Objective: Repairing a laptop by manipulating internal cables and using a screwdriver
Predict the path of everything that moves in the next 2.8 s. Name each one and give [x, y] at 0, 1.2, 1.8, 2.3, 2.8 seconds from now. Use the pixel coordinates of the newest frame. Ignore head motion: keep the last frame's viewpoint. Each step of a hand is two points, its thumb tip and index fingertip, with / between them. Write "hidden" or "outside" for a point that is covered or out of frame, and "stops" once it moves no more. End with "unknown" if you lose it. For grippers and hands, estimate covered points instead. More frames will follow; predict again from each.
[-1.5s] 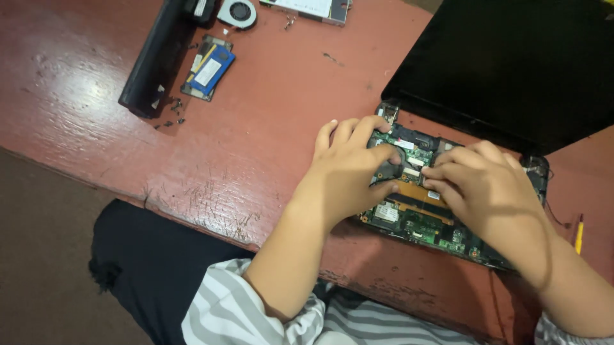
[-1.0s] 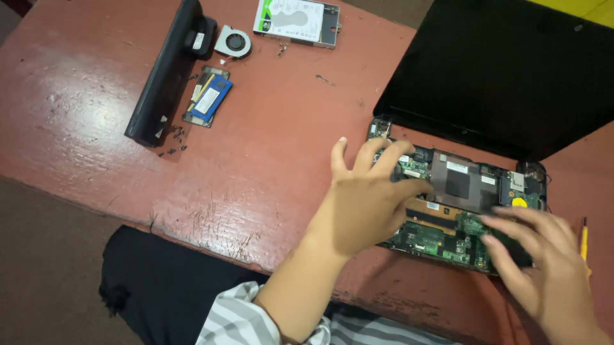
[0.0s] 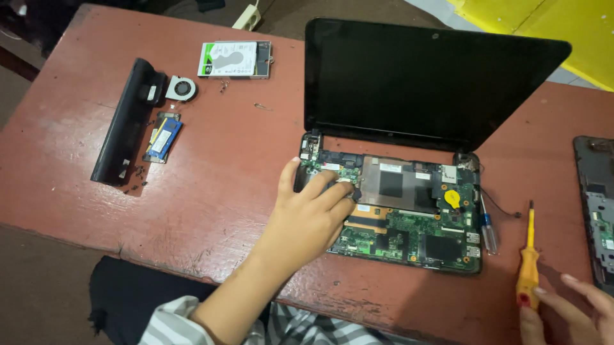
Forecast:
left hand: [338, 212]/[344, 205] [341, 207]/[357, 193] [359, 199]/[360, 199] [358, 210]/[357, 206] [347, 211]/[350, 193]
right hand: [527, 300]/[543, 291] [524, 293]/[529, 288] [519, 298]/[524, 291] stops

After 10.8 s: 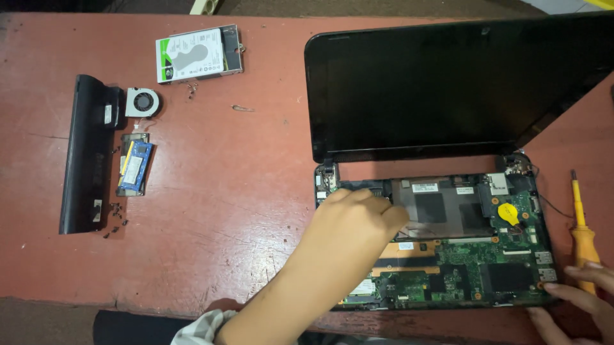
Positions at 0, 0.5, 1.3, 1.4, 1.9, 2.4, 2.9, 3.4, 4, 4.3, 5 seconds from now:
thin black laptop wires: [411, 230] [408, 227] [393, 248] [397, 248] [400, 248] [400, 243] [367, 244] [347, 247] [356, 223] stops
left hand: [353, 235]/[386, 230] [361, 221]/[380, 228] [352, 232]/[384, 239] [350, 228]/[384, 238] [366, 226]/[382, 230] [360, 227]/[388, 222] [331, 231]/[362, 234] [333, 221]/[333, 228] [400, 325]/[381, 283] [402, 338]/[355, 266] [423, 327]/[396, 283]
right hand: [537, 309]/[554, 286] [536, 308]/[550, 282] [536, 304]/[549, 281] [534, 302]/[551, 284] [534, 304]/[552, 285] [538, 305]/[554, 285] [538, 300]/[556, 283] [536, 299]/[552, 281] [545, 298]/[556, 279] [544, 295]/[553, 276] [533, 301]/[549, 261]

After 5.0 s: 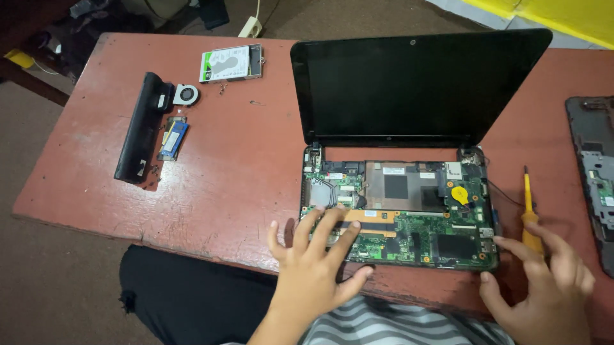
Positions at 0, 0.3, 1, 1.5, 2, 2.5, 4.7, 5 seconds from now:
yellow screwdriver with red cap: [531, 219] [531, 219] [531, 219] [531, 219] [531, 219] [531, 219] hidden [380, 202]
left hand: [371, 266]/[353, 230] [379, 263]/[355, 237] [376, 262]/[354, 234] [375, 263]/[353, 237] [375, 264]/[353, 235] [375, 264]/[349, 244] [340, 261]/[318, 222] [340, 259]/[317, 222]
right hand: [487, 278]/[499, 240] [489, 278]/[502, 239] [488, 277]/[508, 238] [491, 276]/[515, 237] stops

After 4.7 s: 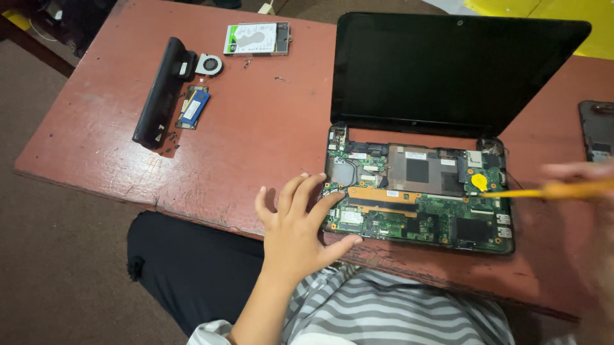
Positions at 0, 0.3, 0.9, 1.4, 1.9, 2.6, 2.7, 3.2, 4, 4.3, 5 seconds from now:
yellow screwdriver with red cap: hidden [408, 172] [390, 178] [398, 163] [404, 162] [389, 167] [392, 163] [413, 160] [413, 168] [407, 173] [417, 164]
left hand: [360, 234]/[340, 196] [361, 232]/[339, 195] [363, 222]/[340, 189] [364, 223]/[340, 189] [365, 225]/[341, 191] [374, 226]/[362, 193] [391, 214]/[378, 187] [399, 203]/[392, 185] [412, 207]/[408, 167] stops

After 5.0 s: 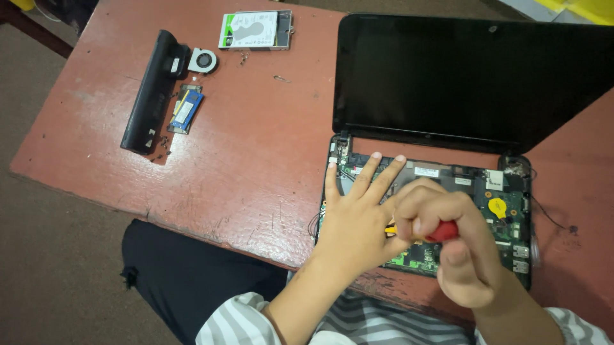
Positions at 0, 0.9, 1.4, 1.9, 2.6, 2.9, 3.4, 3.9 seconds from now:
yellow screwdriver with red cap: [417, 233] [445, 232] [427, 227] [440, 226] [451, 221] [429, 191] [386, 243] [380, 263]
left hand: [418, 233]/[413, 189] [421, 232]/[410, 200] [430, 240]/[408, 192] [423, 237]/[415, 188] [388, 231]/[382, 224] [376, 228]/[375, 223] [421, 299]/[411, 283] outside
right hand: [452, 242]/[418, 234] [438, 241]/[434, 229] [436, 243]/[430, 213] [477, 236]/[462, 200] [537, 231]/[514, 193] [496, 175]/[499, 169] [426, 280]/[419, 268] outside/[419, 339]

